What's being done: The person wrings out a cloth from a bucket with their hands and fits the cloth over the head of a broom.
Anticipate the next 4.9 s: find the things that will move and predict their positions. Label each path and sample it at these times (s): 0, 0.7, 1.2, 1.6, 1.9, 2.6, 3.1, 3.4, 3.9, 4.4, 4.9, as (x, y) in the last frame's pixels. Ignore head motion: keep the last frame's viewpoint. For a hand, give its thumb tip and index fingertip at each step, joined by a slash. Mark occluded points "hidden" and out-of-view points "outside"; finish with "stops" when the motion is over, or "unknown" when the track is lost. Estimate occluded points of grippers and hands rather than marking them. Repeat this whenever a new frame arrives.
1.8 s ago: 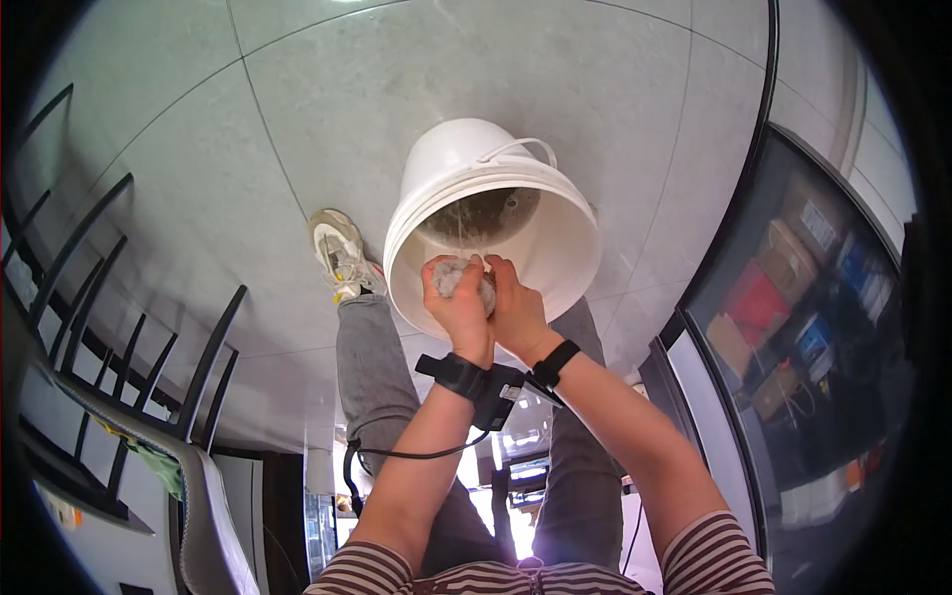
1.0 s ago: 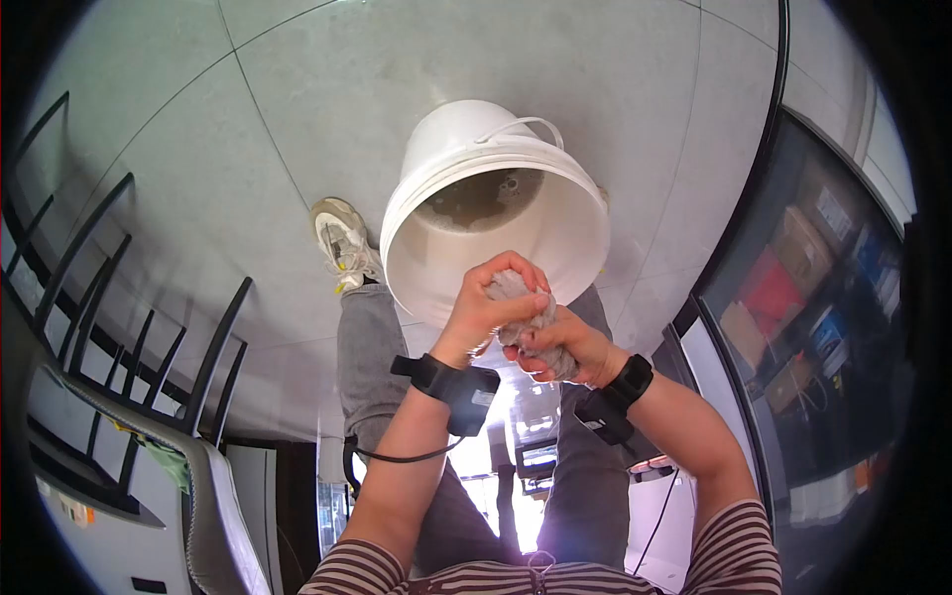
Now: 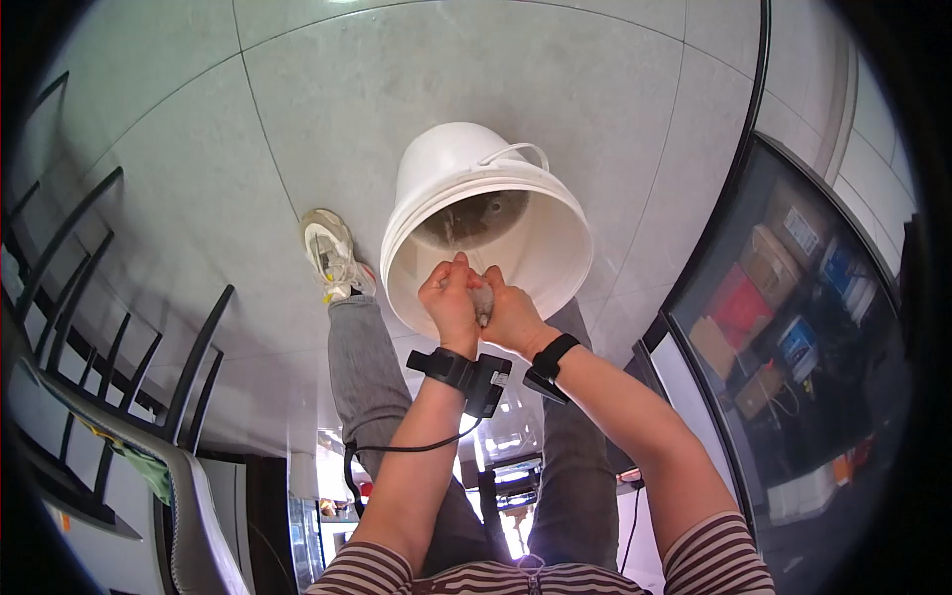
grey cloth: (480, 300) (526, 389) outside hidden hidden hidden hidden hidden hidden hidden hidden
left hand: (462, 254)/(473, 276) (508, 377)/(492, 354) outside unknown
right hand: (470, 318)/(487, 281) (529, 426)/(543, 381) outside unknown

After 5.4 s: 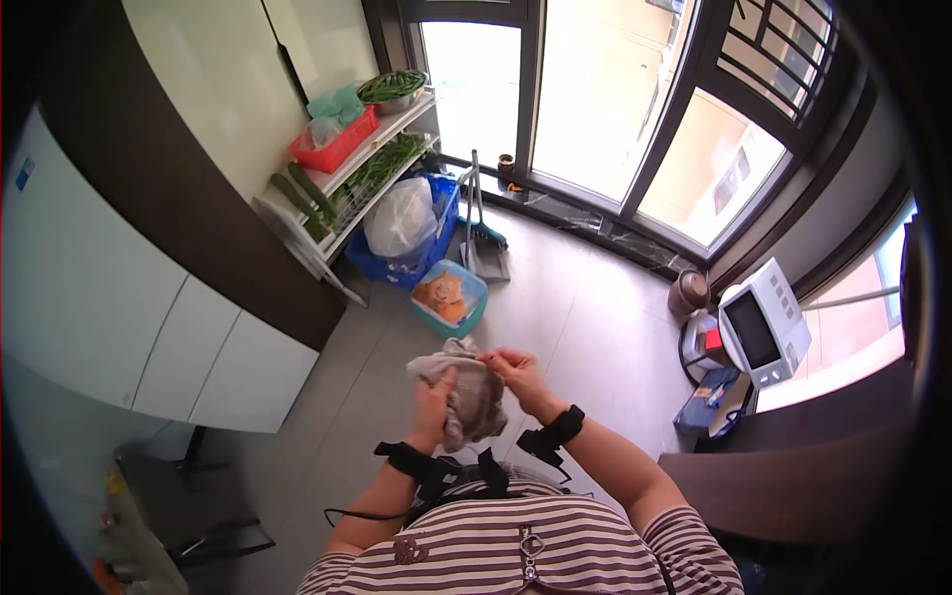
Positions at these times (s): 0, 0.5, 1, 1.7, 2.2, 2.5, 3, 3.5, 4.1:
grey cloth: (464, 391) (443, 261) (481, 210) (479, 196) (484, 182) (521, 206) (564, 131) (630, 162) (621, 141)
blue broom with brown bristles: (483, 235) (483, 235) (469, 218) (472, 227) (500, 243) (512, 209) (517, 155) (598, 159) (589, 168)
grey dustpan: (485, 262) (485, 262) (485, 262) (483, 252) (487, 241) (493, 249) stops
left hand: (451, 368)/(454, 362) (449, 249)/(443, 272) (477, 204)/(451, 197) (469, 187)/(459, 194) (479, 183)/(457, 179) (521, 194)/(518, 199) (572, 136)/(574, 140) (633, 155)/(635, 155) (618, 127)/(604, 118)
right hand: (488, 356)/(480, 356) (536, 218)/(536, 223) (483, 162)/(479, 153) (494, 155)/(492, 154) (568, 217)/(575, 221) (616, 192)/(622, 196) (664, 248)/(664, 250) (621, 107)/(620, 108) (623, 127)/(618, 121)

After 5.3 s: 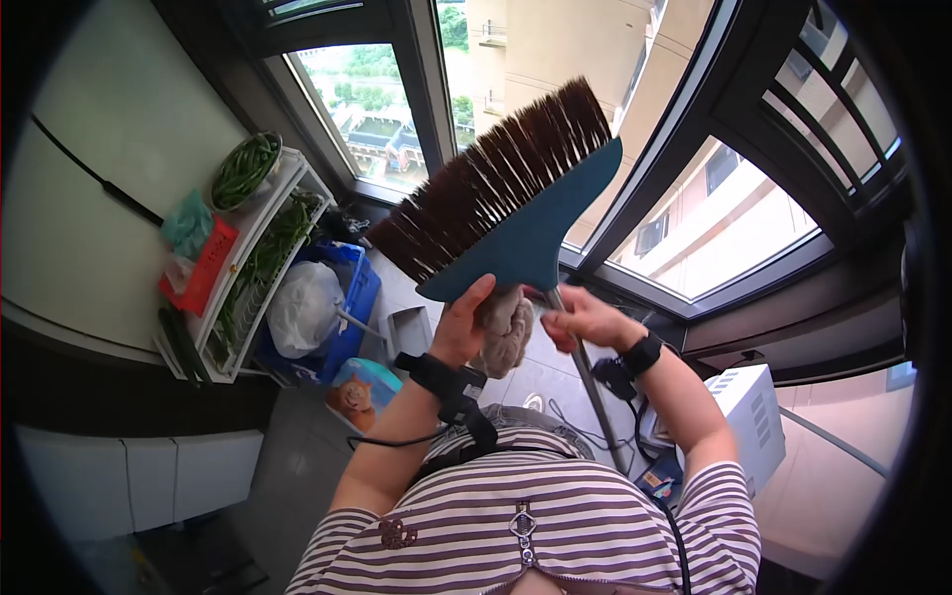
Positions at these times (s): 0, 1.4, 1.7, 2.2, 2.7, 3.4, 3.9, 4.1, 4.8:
grey cloth: (504, 329) (480, 371) (402, 335) (441, 293) (457, 308) (464, 273) (431, 337) (444, 328) (455, 347)
blue broom with brown bristles: (509, 213) (463, 268) (511, 241) (458, 244) (497, 278) (519, 202) (478, 299) (485, 297) (487, 306)
left hand: (494, 282)/(505, 268) (388, 281)/(419, 269) (377, 307)/(416, 300) (371, 208)/(405, 183) (466, 286)/(464, 257) (472, 288)/(466, 270) (406, 212)/(412, 217) (425, 243)/(418, 249) (426, 265)/(421, 269)
right hand: (545, 315)/(531, 303) (505, 279)/(489, 303) (530, 268)/(525, 275) (501, 277)/(500, 241) (509, 312)/(519, 264) (523, 261)/(544, 235) (500, 364)/(517, 334) (515, 355)/(534, 333) (518, 363)/(542, 341)

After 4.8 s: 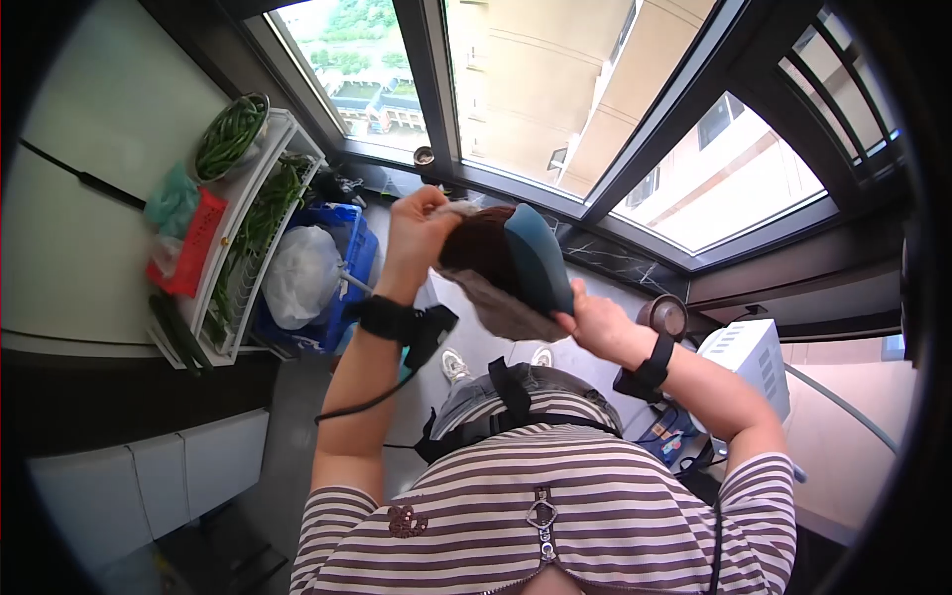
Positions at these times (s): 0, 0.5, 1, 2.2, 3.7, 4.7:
grey cloth: (497, 302) (515, 327) (542, 232) (542, 176) (573, 249) (512, 275)
blue broom with brown bristles: (519, 256) (536, 275) (620, 200) (589, 226) (572, 322) (552, 342)
left hand: (460, 212)/(454, 217) (525, 260)/(508, 244) (483, 237)/(472, 220) (562, 212)/(546, 194) (585, 264)/(579, 261) (588, 276)/(580, 272)
right hand: (557, 316)/(578, 291) (563, 338)/(582, 312) (615, 251)/(604, 256) (582, 290)/(582, 269) (544, 265)/(542, 248) (517, 300)/(499, 278)

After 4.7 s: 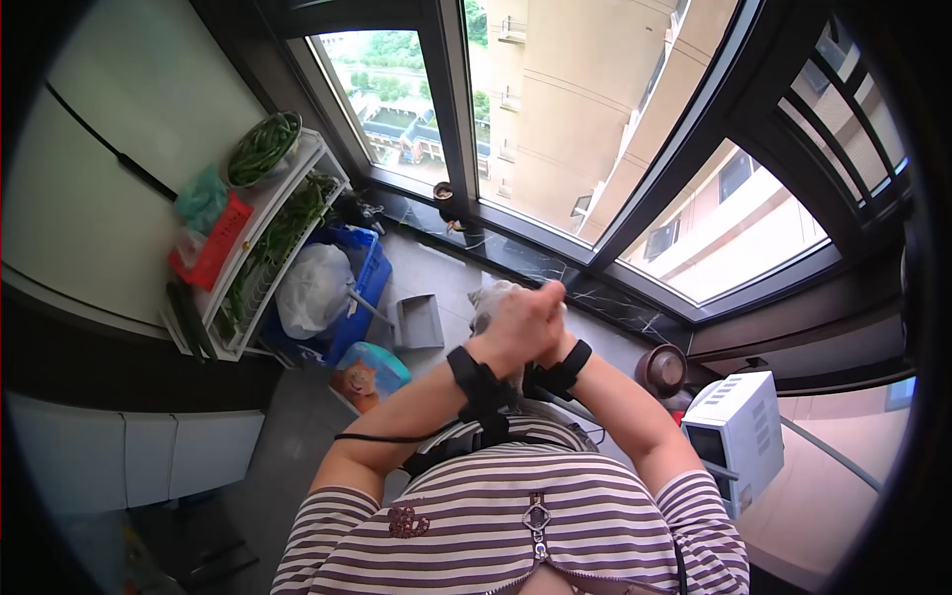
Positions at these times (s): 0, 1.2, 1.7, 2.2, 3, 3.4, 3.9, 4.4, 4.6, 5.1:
grey cloth: (494, 305) (566, 298) (564, 284) (598, 250) (568, 292) (554, 302) (559, 285) (508, 250) (516, 221) (481, 210)
blue broom with brown bristles: (530, 373) (558, 313) (557, 300) (588, 267) (559, 310) (535, 313) (544, 300) (495, 273) (512, 249) (502, 248)
left hand: (559, 310)/(551, 306) (461, 261)/(437, 238) (409, 252)/(412, 256) (603, 318)/(611, 294) (542, 310)/(529, 255) (520, 298)/(525, 287) (526, 281)/(533, 269) (484, 250)/(494, 239) (496, 225)/(501, 207) (446, 201)/(425, 169)
right hand: (500, 331)/(486, 309) (587, 289)/(580, 258) (623, 267)/(625, 237) (587, 248)/(587, 223) (529, 310)/(534, 253) (535, 317)/(520, 294) (529, 292)/(530, 268) (566, 366)/(543, 355) (552, 340)/(555, 299) (537, 353)/(546, 358)

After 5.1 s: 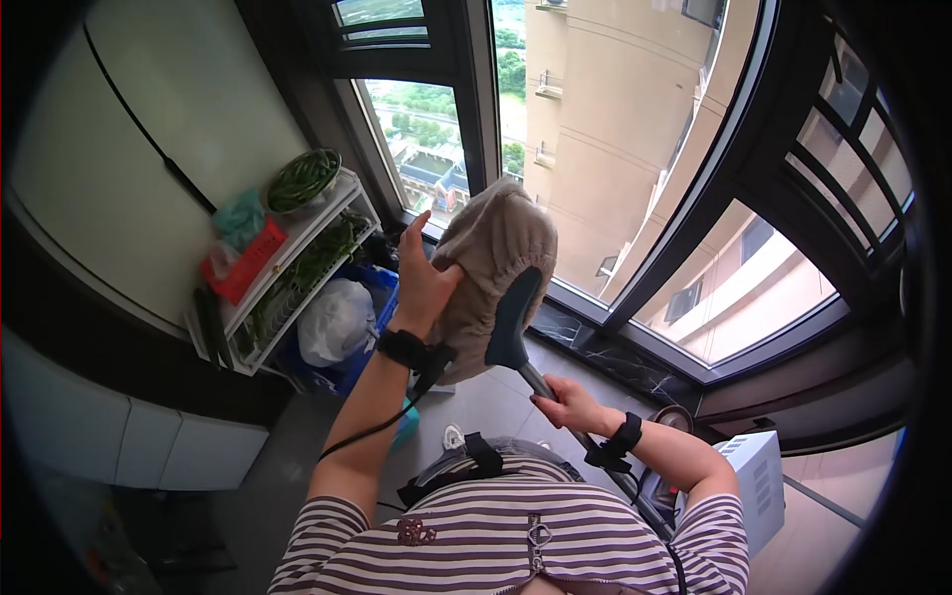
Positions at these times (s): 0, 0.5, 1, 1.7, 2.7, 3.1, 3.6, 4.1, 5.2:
grey cloth: (491, 265) (504, 244) (519, 250) (519, 317) (541, 284) (538, 289) (533, 294) (536, 287) (399, 266)
blue broom with brown bristles: (507, 300) (517, 305) (524, 299) (532, 332) (553, 303) (551, 305) (547, 309) (549, 303) (414, 276)
left hand: (460, 254)/(445, 224) (539, 263)/(513, 267) (535, 269)/(515, 263) (488, 281)/(460, 295) (488, 307)/(469, 320) (495, 307)/(497, 322) (532, 343)/(519, 352) (530, 330)/(516, 322) (460, 295)/(467, 308)
right hand: (533, 399)/(541, 405) (538, 403)/(548, 403) (549, 398)/(538, 379) (555, 407)/(553, 399) (576, 387)/(585, 355) (575, 393)/(583, 362) (574, 387)/(580, 359) (567, 391)/(577, 354) (580, 464)/(576, 455)

